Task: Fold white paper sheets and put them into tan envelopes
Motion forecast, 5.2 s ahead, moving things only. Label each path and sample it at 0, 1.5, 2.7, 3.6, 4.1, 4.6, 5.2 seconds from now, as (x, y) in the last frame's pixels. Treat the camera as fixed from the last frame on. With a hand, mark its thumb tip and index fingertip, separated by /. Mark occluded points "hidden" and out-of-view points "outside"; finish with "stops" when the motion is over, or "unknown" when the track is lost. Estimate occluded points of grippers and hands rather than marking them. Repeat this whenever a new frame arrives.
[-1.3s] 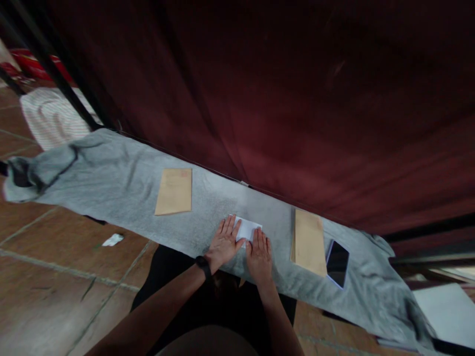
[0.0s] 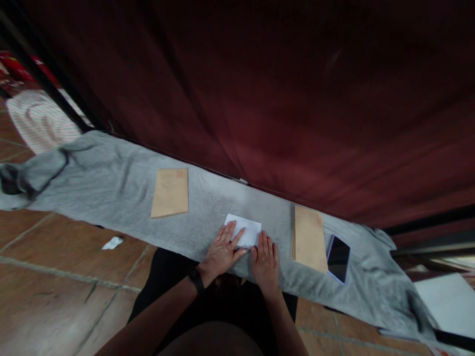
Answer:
folded white paper: (240, 230) (240, 232) (240, 232) (242, 231) (243, 232) (242, 235) (255, 225)
left hand: (244, 251)/(243, 230) (243, 267)/(250, 248) (242, 265)/(249, 246) (230, 250)/(228, 230) (227, 235)/(229, 223) (231, 233)/(230, 234) (235, 229)/(232, 218)
right hand: (255, 250)/(259, 235) (256, 240)/(252, 228) (250, 240)/(253, 224) (258, 245)/(261, 230) (255, 248)/(252, 235) (239, 251)/(249, 234) (263, 235)/(252, 230)

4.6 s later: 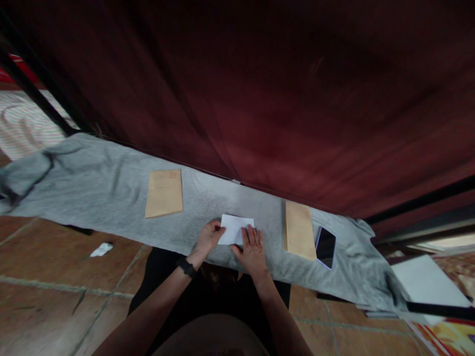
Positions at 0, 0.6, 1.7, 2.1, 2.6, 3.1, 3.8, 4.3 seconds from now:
folded white paper: (236, 230) (248, 220) (239, 228) (239, 228) (239, 227) (239, 229) (238, 230) (243, 235)
left hand: (225, 229)/(225, 230) (229, 225)/(226, 215) (244, 245)/(241, 227) (235, 240)/(237, 224) (233, 237)/(235, 221) (207, 228)/(203, 213) (163, 208)/(142, 196) unknown
right hand: (233, 246)/(242, 230) (255, 228)/(246, 224) (248, 239)/(243, 228) (236, 228)/(234, 219) (243, 226)/(246, 215) (251, 230)/(255, 219) (250, 232)/(250, 230) (255, 240)/(254, 238)

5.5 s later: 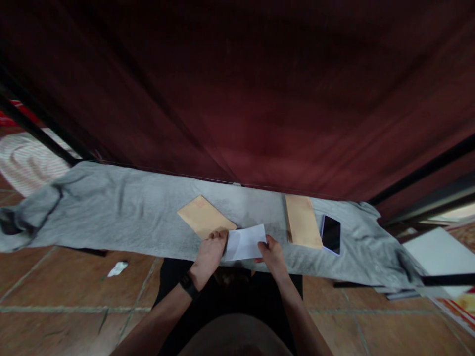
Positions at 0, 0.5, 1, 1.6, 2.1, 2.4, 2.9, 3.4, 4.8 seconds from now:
folded white paper: (246, 243) (254, 236) (262, 236) (257, 237) (258, 233) (258, 233) (255, 238) (253, 238) hidden
tan envelope: (207, 220) (212, 226) (216, 228) (222, 230) stops
left hand: (218, 241)/(224, 236) (231, 242)/(235, 240) (240, 244)/(239, 246) (249, 241)/(249, 238) (252, 243)/(251, 241) (252, 243)/(252, 242) (224, 255)/(234, 222) (217, 250)/(231, 219) (229, 252)/(237, 225)
right hand: (259, 244)/(256, 241) (266, 238)/(264, 234) (274, 239)/(272, 235) (262, 241)/(258, 240) (258, 243)/(255, 247) (255, 242)/(255, 248) (256, 243)/(254, 246) (255, 242)/(253, 243) (246, 238)/(247, 242)

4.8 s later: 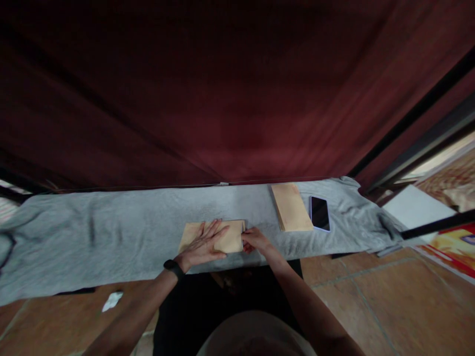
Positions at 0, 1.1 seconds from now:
left hand: (224, 257)/(227, 228) (237, 249)/(238, 230)

